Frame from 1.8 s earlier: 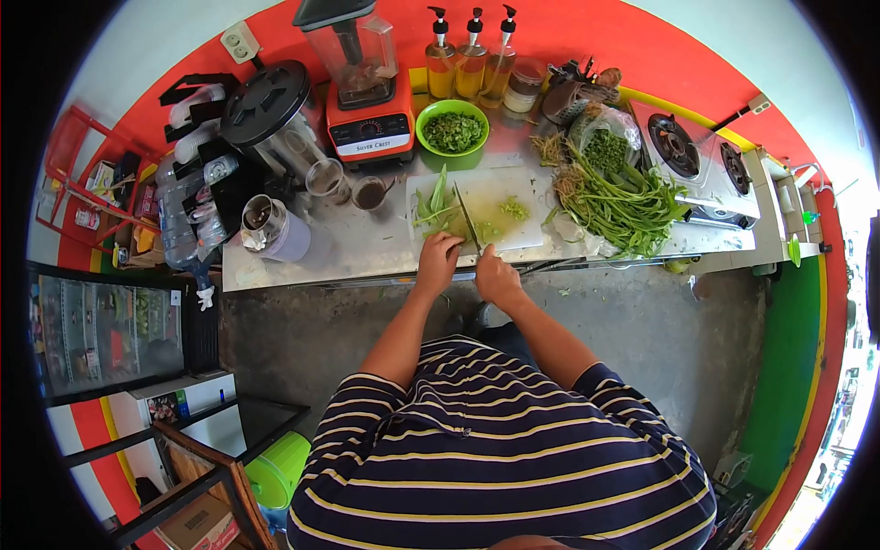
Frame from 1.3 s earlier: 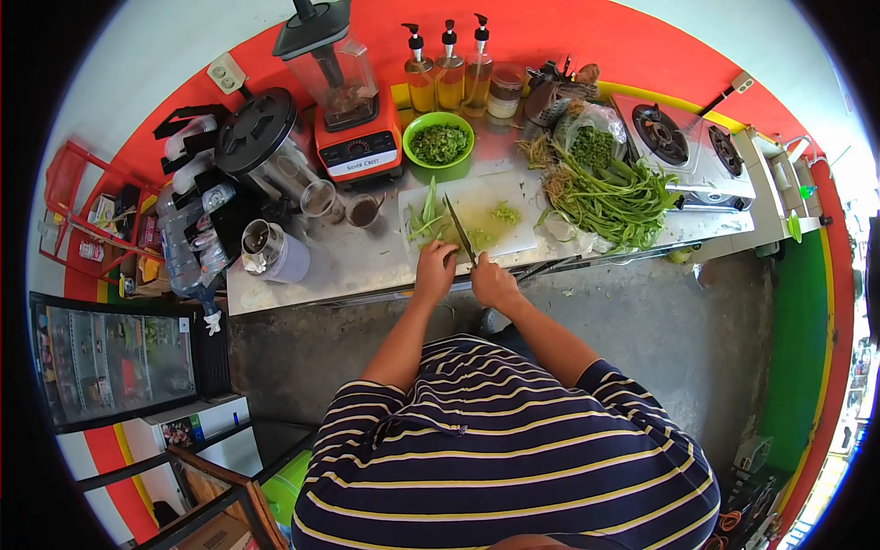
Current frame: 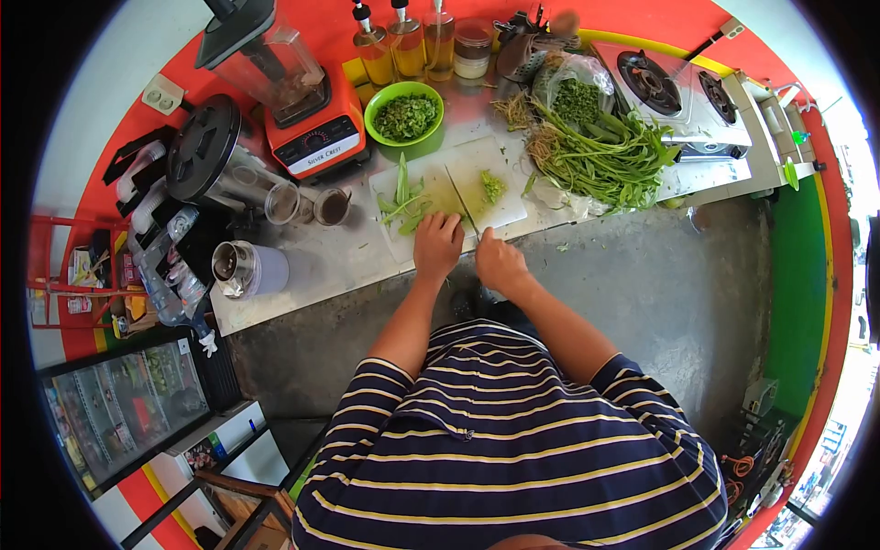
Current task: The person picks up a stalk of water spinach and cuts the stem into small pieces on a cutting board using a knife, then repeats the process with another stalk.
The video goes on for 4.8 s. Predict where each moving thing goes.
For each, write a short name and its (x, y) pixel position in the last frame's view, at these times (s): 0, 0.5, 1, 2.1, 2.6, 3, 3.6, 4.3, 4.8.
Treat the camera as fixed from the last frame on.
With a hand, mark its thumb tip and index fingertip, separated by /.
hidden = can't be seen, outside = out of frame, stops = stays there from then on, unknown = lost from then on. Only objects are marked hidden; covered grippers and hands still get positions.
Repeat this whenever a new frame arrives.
kitchen knife: (463, 205) (461, 205) (460, 203) (457, 206) (454, 202) (452, 203) (453, 205) (451, 205) (457, 228)
left hand: (458, 223)/(458, 216) (458, 223)/(456, 220) (457, 223)/(455, 218) (452, 232)/(453, 220) (452, 232)/(453, 221) (452, 231)/(454, 222) (453, 230)/(454, 223) (452, 229)/(452, 221) (413, 219)/(413, 213)

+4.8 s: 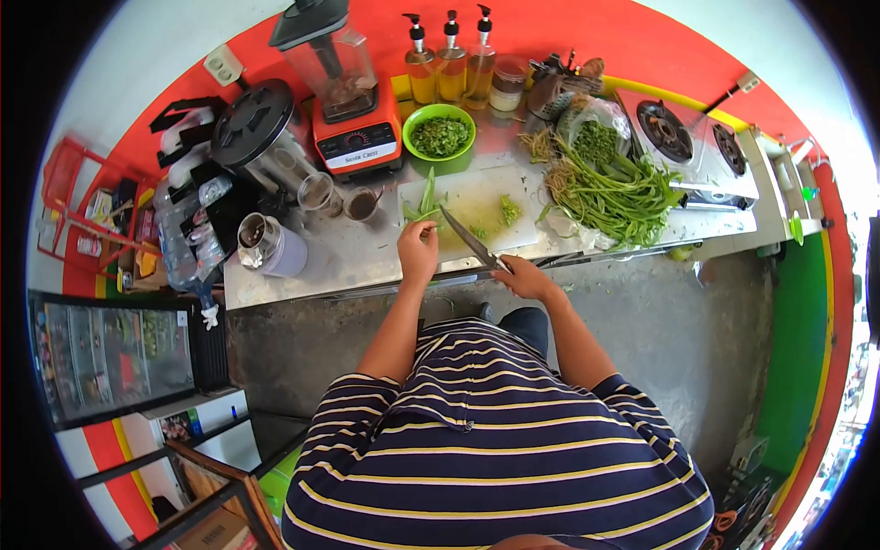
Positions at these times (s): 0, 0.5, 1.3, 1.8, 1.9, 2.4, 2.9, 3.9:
kitchen knife: (473, 242) (505, 223) (484, 220) (478, 216) (479, 214) (480, 224) (475, 222) (472, 218)
water spinach stalk: (429, 224) (429, 233) (475, 239) stops
left hand: (434, 227)/(435, 222) (430, 235)/(425, 228) (469, 239)/(468, 233) stops
right hand: (493, 268)/(500, 271) (518, 252)/(525, 252) (494, 257)/(507, 255) (486, 254)/(499, 248) (487, 250)/(502, 244) (488, 256)/(503, 253) (484, 258)/(497, 254) (490, 256)/(496, 247)

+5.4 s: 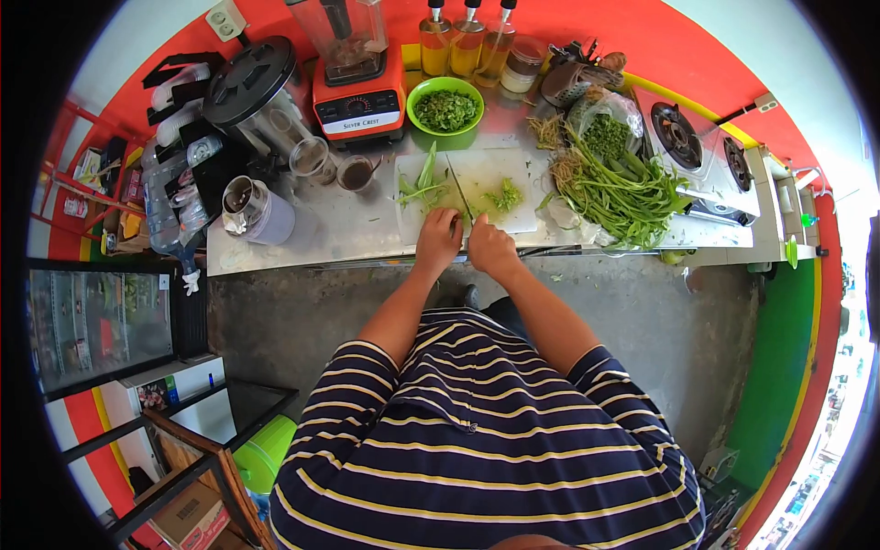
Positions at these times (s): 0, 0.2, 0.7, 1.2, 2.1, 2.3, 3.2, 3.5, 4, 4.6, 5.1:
kitchen knife: (462, 197) (463, 206) (460, 202) (458, 195) (460, 208) (460, 202) (503, 216) (480, 225) (495, 201) (475, 198) (471, 198)
water spinach stalk: hidden hidden hidden hidden (422, 193) (422, 193) (413, 206) (414, 209) (456, 216) stops
left hand: (460, 219)/(458, 212) (458, 218)/(456, 211) (456, 219)/(458, 212) (455, 218)/(456, 209) (454, 219)/(452, 206) (448, 215)/(447, 207) (416, 205)/(411, 193) (420, 206)/(411, 199) (442, 224)/(447, 215) (436, 232)/(449, 221) (433, 235)/(448, 221)
right hand: (477, 237)/(485, 225) (476, 249)/(484, 239) (473, 244)/(482, 229) (476, 240)/(484, 227) (473, 253)/(479, 245) (473, 243)/(481, 236) (517, 248)/(525, 254) (504, 256)/(511, 264) (498, 234)/(501, 245) (480, 238)/(493, 241) (479, 243)/(490, 235)

